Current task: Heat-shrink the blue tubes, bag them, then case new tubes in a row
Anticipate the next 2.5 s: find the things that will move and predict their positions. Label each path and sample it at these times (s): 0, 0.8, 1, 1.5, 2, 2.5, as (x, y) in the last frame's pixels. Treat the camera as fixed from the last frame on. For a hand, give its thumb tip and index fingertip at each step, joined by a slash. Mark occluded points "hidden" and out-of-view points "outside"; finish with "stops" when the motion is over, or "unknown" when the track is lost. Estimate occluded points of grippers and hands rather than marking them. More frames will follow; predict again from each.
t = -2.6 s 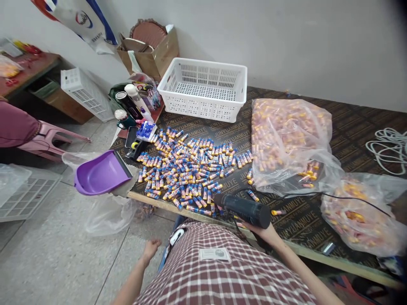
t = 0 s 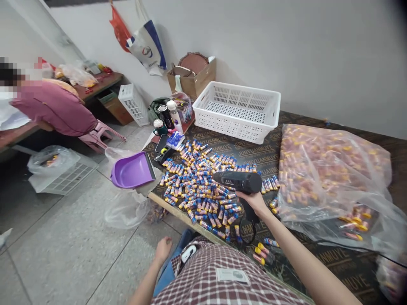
black heat gun: (240, 181) (273, 199) (252, 179) (235, 162) (210, 173) (232, 184)
pile of blue and yellow tubes: (203, 186) (202, 179) (199, 177) (193, 177) stops
right hand: (236, 193)/(239, 192) (260, 207)/(263, 207) (245, 188)/(248, 190) (229, 171)/(233, 172) (207, 183)/(210, 180) (227, 195)/(231, 194)

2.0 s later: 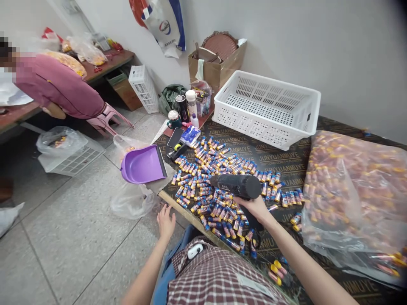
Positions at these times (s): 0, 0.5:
black heat gun: (238, 186) (264, 202)
right hand: (234, 199)/(236, 193) (258, 216)/(261, 214)

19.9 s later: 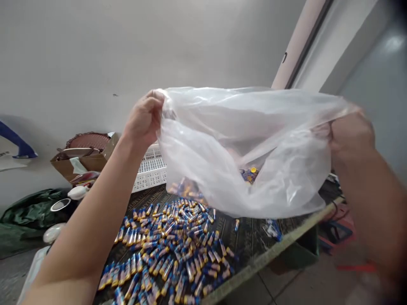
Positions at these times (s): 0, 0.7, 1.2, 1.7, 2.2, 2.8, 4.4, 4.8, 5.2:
clear plastic bag of blue tubes: (245, 152) (217, 158) (220, 158) (214, 158) (212, 162) (215, 166) (216, 173) stops
pile of blue and yellow tubes: (169, 250) (169, 250) (169, 250) (169, 250) (186, 242) (189, 239) (173, 240) (168, 239) (174, 234)
left hand: (162, 107)/(163, 102) (200, 141)/(197, 139) (222, 162)/(222, 152) (206, 159)/(206, 158) (212, 165)/(210, 165) (220, 174)/(223, 170) outside outside outside
right hand: (329, 104)/(311, 96) (238, 139)/(238, 135) (217, 189)/(218, 192) (213, 190)/(213, 187) (207, 201)/(208, 194) (227, 213)/(219, 209) (224, 255)/(225, 245) (194, 300)/(183, 294) (194, 297)/(180, 289)

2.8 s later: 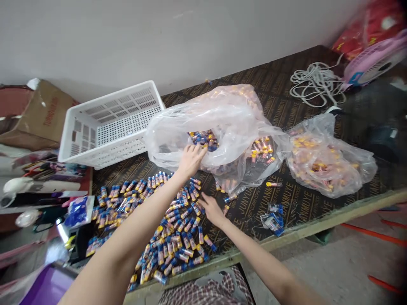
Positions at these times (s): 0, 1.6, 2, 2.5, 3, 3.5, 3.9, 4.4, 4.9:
purple dustpan: (51, 285) outside outside outside (101, 301) (121, 291) (126, 279) (131, 269) (122, 264)
clear plastic bag of blue tubes: (202, 134) (202, 145) stops
grey cloth rag: hidden (103, 268) (103, 268) (103, 268) (103, 268) (103, 268) (110, 269) (63, 283) (63, 283)
pile of blue and yellow tubes: (162, 225) (145, 231) (130, 239) (134, 237) (129, 241) (106, 253) (45, 270) (45, 270) (60, 244)
left hand: (200, 158)/(208, 148) outside outside outside outside unknown
right hand: (210, 203)/(202, 197) (194, 253)/(200, 237) (158, 285)/(149, 277) (160, 278)/(150, 268) (141, 259)/(139, 251) (143, 273)/(140, 259) outside (136, 304)/(142, 295) (132, 241)/(136, 224)

